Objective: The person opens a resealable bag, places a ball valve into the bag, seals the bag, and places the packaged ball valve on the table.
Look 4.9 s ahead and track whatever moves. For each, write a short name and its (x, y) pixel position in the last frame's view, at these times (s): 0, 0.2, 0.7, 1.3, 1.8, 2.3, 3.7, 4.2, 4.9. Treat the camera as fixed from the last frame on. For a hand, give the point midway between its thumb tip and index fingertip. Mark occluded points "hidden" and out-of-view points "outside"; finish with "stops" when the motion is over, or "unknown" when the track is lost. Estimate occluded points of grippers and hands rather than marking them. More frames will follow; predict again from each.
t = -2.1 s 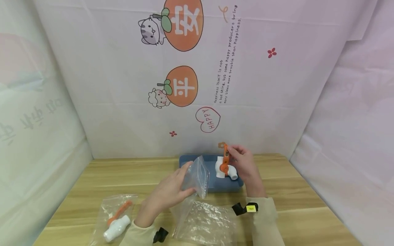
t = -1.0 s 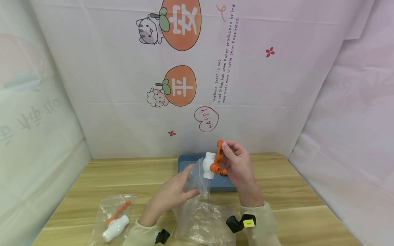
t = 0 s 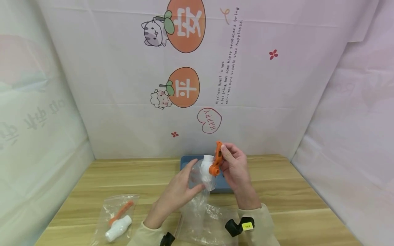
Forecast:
white ball valve with orange handle: (212, 166) (213, 164) (210, 166) (204, 170) (204, 175) (200, 177) (198, 183) (195, 172) (196, 172)
clear resealable bag with red strip: (198, 193) (198, 191) (199, 192) (203, 194) (203, 198) (198, 200) (184, 203) (184, 194) (187, 192)
left hand: (205, 173) (204, 172) (205, 171) (206, 172) (217, 175) (210, 173) (200, 181) (194, 169) (195, 169)
right hand: (225, 146) (228, 144) (224, 145) (215, 151) (212, 158) (209, 160) (207, 162) (211, 168) (217, 166)

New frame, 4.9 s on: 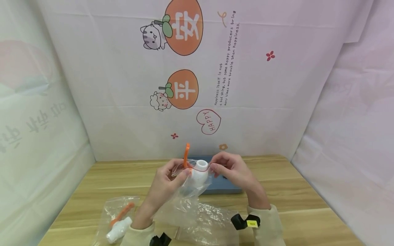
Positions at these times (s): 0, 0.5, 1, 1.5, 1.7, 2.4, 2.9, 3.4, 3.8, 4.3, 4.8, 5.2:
white ball valve with orange handle: (195, 172) (196, 177) (198, 182) (197, 187) (197, 188) (203, 199) (207, 197) (191, 194) (188, 205) (193, 209) (200, 209) (199, 210)
clear resealable bag with red strip: (186, 192) (188, 191) (192, 192) (196, 195) (197, 195) (207, 186) (209, 184) (200, 182) (194, 191) (197, 197) (201, 197) (200, 197)
left hand: (193, 169) (193, 169) (197, 172) (198, 177) (196, 175) (194, 173) (191, 175) (186, 169) (191, 175) (199, 182) (198, 183) (195, 181)
right hand: (215, 166) (216, 163) (214, 162) (211, 163) (212, 163) (217, 161) (221, 159) (224, 159) (215, 171) (203, 180) (206, 182) (208, 181)

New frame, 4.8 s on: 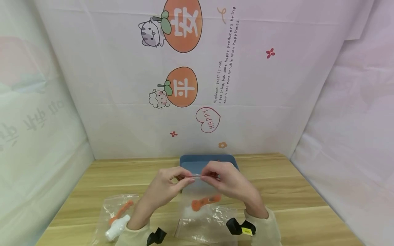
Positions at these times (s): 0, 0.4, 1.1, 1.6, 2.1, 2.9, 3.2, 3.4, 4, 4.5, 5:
white ball valve with orange handle: (199, 208) (198, 209) (193, 211) (193, 211) (193, 210) (194, 211) (192, 214) (194, 215) (191, 214) (190, 215) (195, 215)
clear resealable bag with red strip: (200, 195) (199, 196) (197, 197) (197, 198) (196, 197) (198, 198) (196, 200) (197, 201) (194, 201) (194, 201) (198, 202)
right hand: (206, 180) (207, 180) (202, 181) (202, 182) (201, 182) (199, 183) (198, 183) (198, 183) stops

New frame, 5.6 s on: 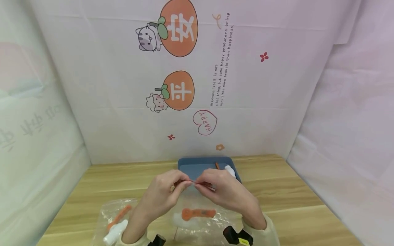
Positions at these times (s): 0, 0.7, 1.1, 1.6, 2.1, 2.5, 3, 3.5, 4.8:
white ball valve with orange handle: (190, 217) (192, 218) (194, 221) (194, 219) (189, 222) (189, 220) (188, 219) (185, 220) (181, 216)
clear resealable bag with red strip: (195, 204) (196, 205) (197, 206) (197, 206) (194, 207) (194, 206) (193, 205) (191, 205) (186, 202)
left hand: (195, 185) (197, 187) (197, 188) (198, 189) (195, 188) (192, 187) (190, 185) (187, 183) (178, 179)

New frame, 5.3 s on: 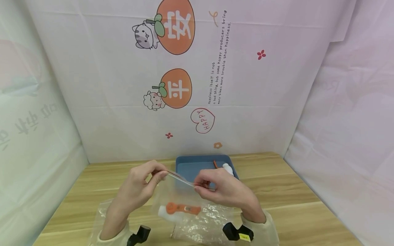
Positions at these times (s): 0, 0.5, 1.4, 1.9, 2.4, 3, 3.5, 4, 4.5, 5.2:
white ball valve with orange handle: (175, 212) (174, 212) (173, 209) (170, 208) (169, 207) (175, 201) (179, 211) (163, 231) (157, 231) (152, 219)
clear resealable bag with red strip: (181, 198) (179, 197) (177, 195) (174, 193) (173, 193) (177, 187) (179, 199) (159, 219) (153, 214) (151, 208)
left hand: (171, 176) (168, 174) (162, 172) (159, 170) (158, 169) (157, 170) (154, 188) (136, 211) (132, 197) (131, 189)
right hand: (200, 190) (204, 188) (209, 186) (209, 186) (210, 185) (208, 172) (201, 181) (185, 201) (174, 186) (166, 179)

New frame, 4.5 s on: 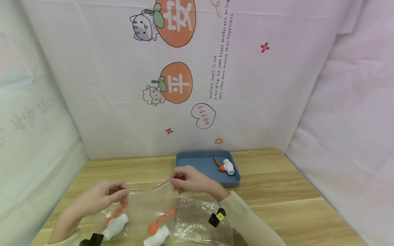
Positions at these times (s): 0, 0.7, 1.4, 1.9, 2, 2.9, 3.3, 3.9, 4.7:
white ball valve with orange handle: (157, 231) (152, 218) (153, 222) stops
clear resealable bag with red strip: (153, 215) (150, 207) stops
clear resealable bag with red strip: (203, 221) (203, 221) (203, 221) (203, 221) (203, 221) (199, 226) (196, 226) (194, 222) (201, 215)
left hand: (131, 196) (131, 186) (132, 183) (140, 173) (142, 171) (174, 191) (181, 198) (185, 198) (187, 197)
right hand: (175, 184) (166, 176) (166, 171) (168, 184) (169, 188) (186, 207) (189, 205) (191, 198) (189, 189)

